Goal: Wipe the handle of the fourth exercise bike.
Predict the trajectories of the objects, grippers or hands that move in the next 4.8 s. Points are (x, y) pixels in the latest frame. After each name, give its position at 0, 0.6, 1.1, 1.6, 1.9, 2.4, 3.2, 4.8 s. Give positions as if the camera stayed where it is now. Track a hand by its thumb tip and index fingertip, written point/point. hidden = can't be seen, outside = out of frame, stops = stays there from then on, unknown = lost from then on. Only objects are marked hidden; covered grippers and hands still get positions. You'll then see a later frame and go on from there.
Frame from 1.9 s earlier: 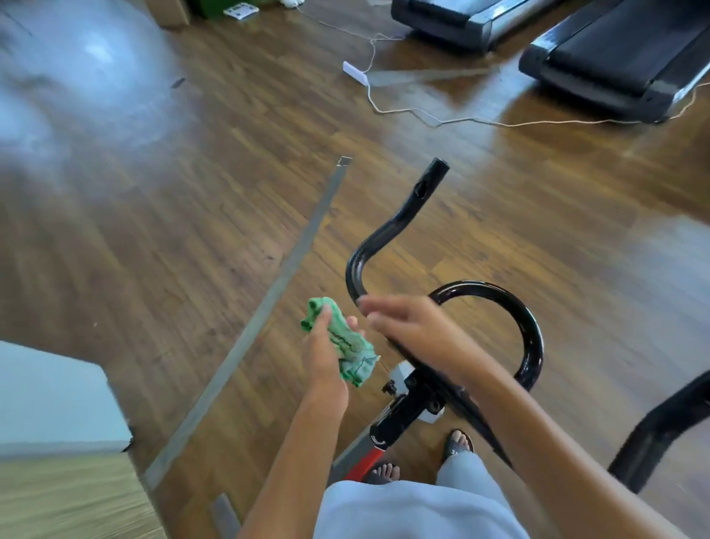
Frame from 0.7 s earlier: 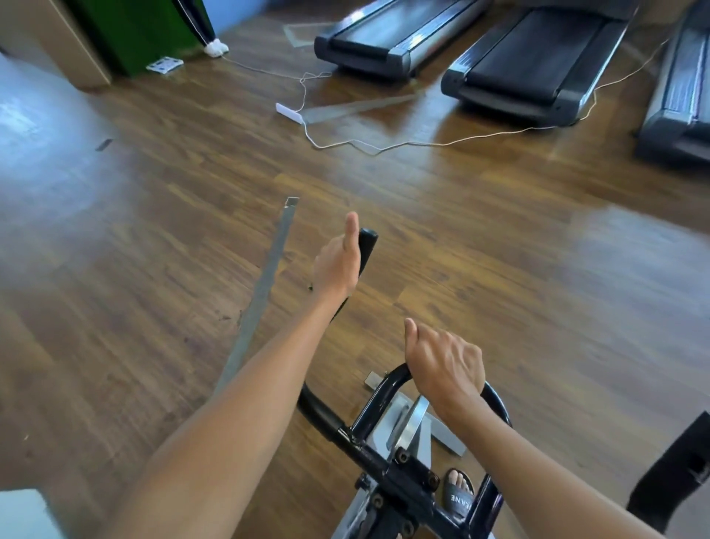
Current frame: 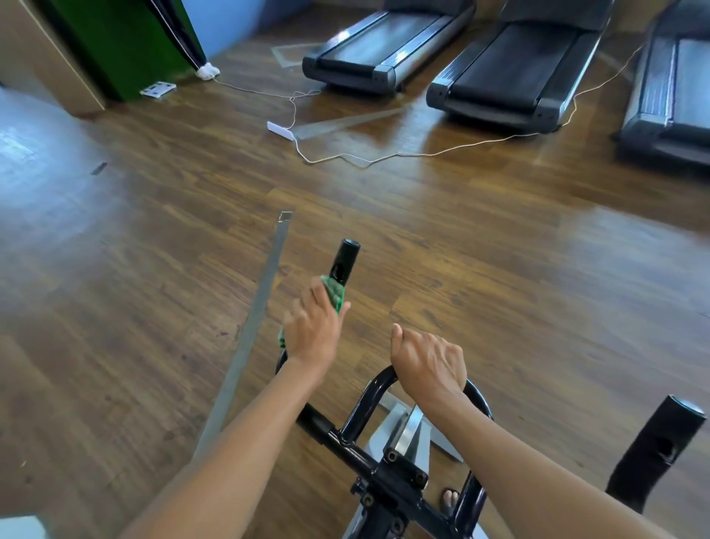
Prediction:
green checkered cloth: (327, 298) (290, 400) (291, 406) (300, 338) (339, 361) (369, 295) (326, 319) (355, 263)
left hand: (349, 307)/(314, 288) (308, 390)/(277, 414) (306, 398)/(279, 423) (307, 322)/(302, 327) (328, 296)/(338, 324) (323, 243)/(332, 231) (334, 257)/(341, 247) (333, 265)/(337, 257)
right hand: (403, 322)/(407, 362) (417, 346)/(397, 349) (411, 340)/(399, 354) (348, 315)/(338, 317) (326, 333)/(308, 333) (374, 286)/(377, 271) (336, 251)/(341, 276) (371, 237)/(337, 245)

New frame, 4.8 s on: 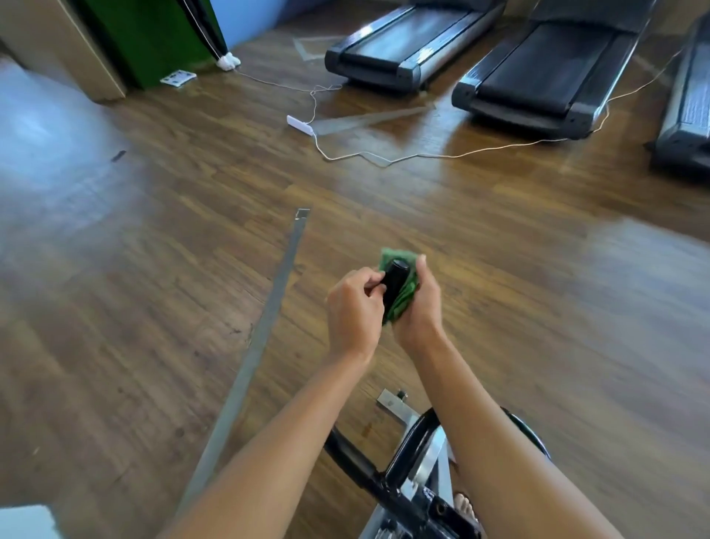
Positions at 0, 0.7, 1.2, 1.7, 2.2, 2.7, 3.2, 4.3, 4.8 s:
green checkered cloth: (402, 287) (377, 360) (358, 416) (380, 483) (487, 391) (564, 497) (487, 511) (469, 439) (437, 443)
left hand: (378, 288)/(383, 279) (374, 287)/(379, 284) (359, 306)/(356, 289) (349, 346)/(339, 330) (404, 372)/(409, 369) (448, 398)/(450, 393) (416, 401)/(404, 427) (490, 476)/(470, 407) (396, 392)/(432, 406)

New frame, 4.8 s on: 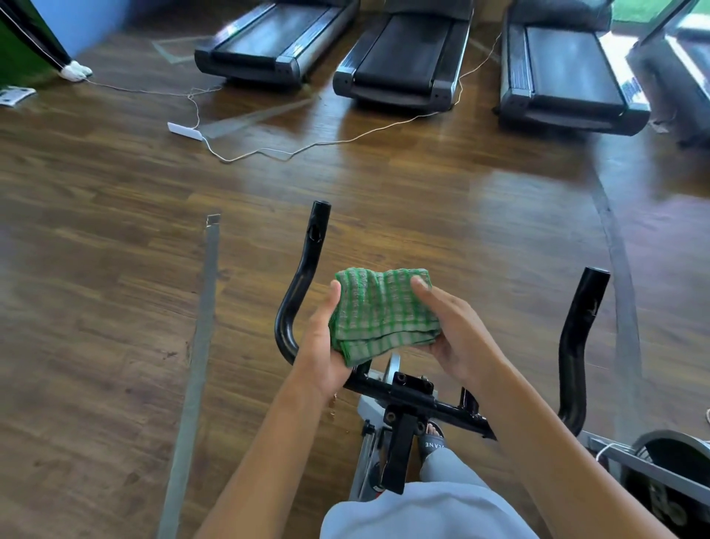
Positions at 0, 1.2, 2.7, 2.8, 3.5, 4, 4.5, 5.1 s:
green checkered cloth: (383, 313) (393, 302) (391, 397) (398, 382) (451, 415) (454, 317) (375, 310) (466, 318)
left hand: (343, 286)/(373, 293) (373, 262)/(400, 291) (359, 312)/(361, 316) (357, 305)/(360, 309) (400, 331)/(397, 306) (293, 294)/(282, 301) (287, 294)/(285, 299) (282, 297)/(281, 302)
right hand: (407, 285)/(395, 291) (367, 288)/(367, 283) (392, 407)/(375, 369) (399, 386)/(385, 356) (461, 440)/(438, 393) (447, 327)/(468, 294) (345, 336)/(355, 331) (472, 301)/(461, 320)

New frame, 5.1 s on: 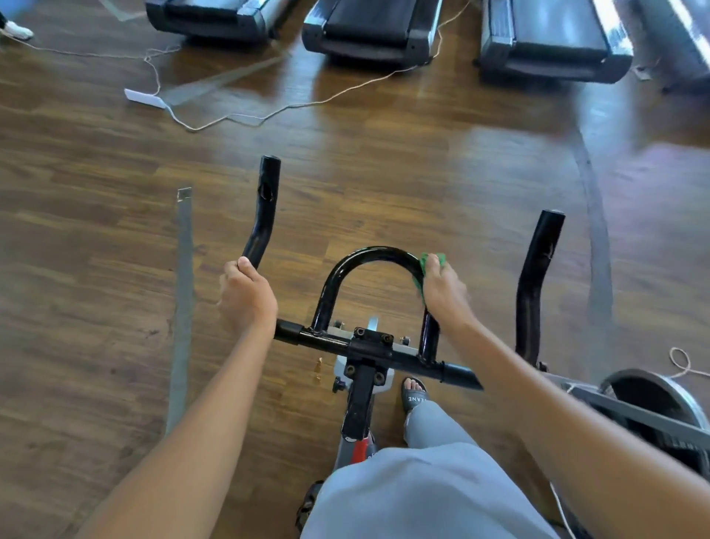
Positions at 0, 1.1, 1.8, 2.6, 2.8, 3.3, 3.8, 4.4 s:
green checkered cloth: (428, 271) (435, 322) (323, 302) (475, 301) (596, 262) (556, 267) (537, 351) (560, 280)
left hand: (235, 260)/(239, 267) (237, 262)/(239, 267) (237, 258)/(248, 271) (403, 222)/(400, 214) (504, 223)/(509, 210) (550, 228)/(535, 217) (549, 229)/(535, 217) (523, 212)/(539, 215)
right hand: (431, 253)/(425, 274) (447, 276)/(402, 301) (309, 307)/(331, 318) (471, 277)/(463, 282) (594, 236)/(582, 238) (576, 227)/(533, 236) (542, 335)/(527, 342) (588, 224)/(546, 251)

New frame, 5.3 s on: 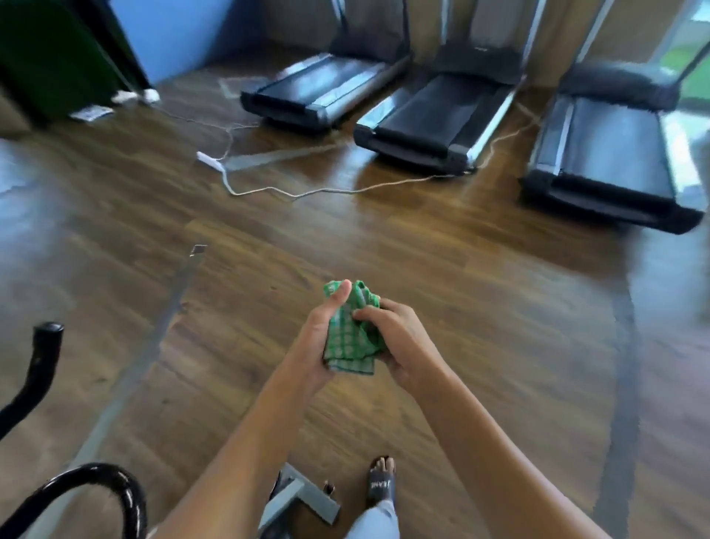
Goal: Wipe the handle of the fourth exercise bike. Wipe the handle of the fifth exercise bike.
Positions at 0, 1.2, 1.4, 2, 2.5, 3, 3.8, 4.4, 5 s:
green checkered cloth: (352, 327) (184, 483) outside outside outside outside outside outside outside
left hand: (353, 285)/(380, 302) outside/(134, 491) outside outside outside outside outside outside outside
right hand: (355, 315)/(349, 307) (149, 433)/(147, 441) outside outside outside outside outside outside outside

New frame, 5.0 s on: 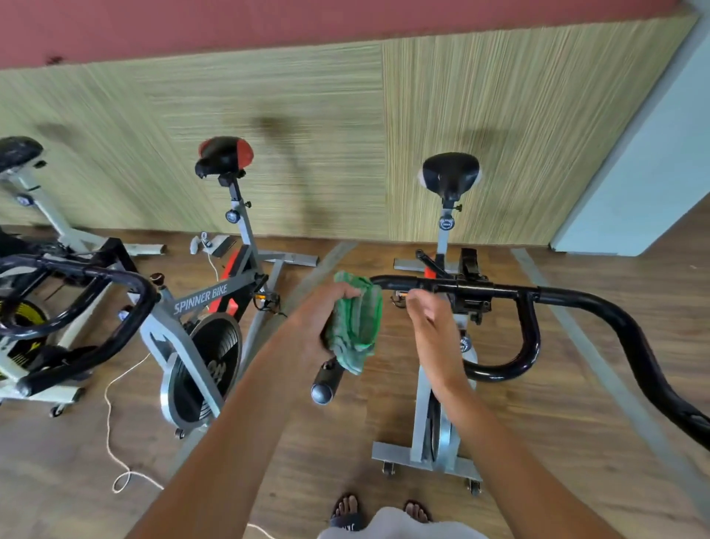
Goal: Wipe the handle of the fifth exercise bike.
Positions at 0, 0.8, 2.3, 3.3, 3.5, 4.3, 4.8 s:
green checkered cloth: (354, 322) (337, 365) (419, 270) (528, 321) (517, 287) (492, 279) (428, 272)
left hand: (365, 298)/(372, 305) (350, 297)/(362, 295) (384, 284)/(393, 273) (427, 276)/(427, 281) (428, 275)/(426, 280) (427, 276)/(424, 282) (394, 267)/(392, 282)
right hand: (405, 292)/(404, 293) (343, 337)/(329, 352) (415, 283)/(430, 249) (533, 324)/(553, 302) (521, 286)/(539, 264) (497, 286)/(504, 262) (441, 286)/(436, 256)

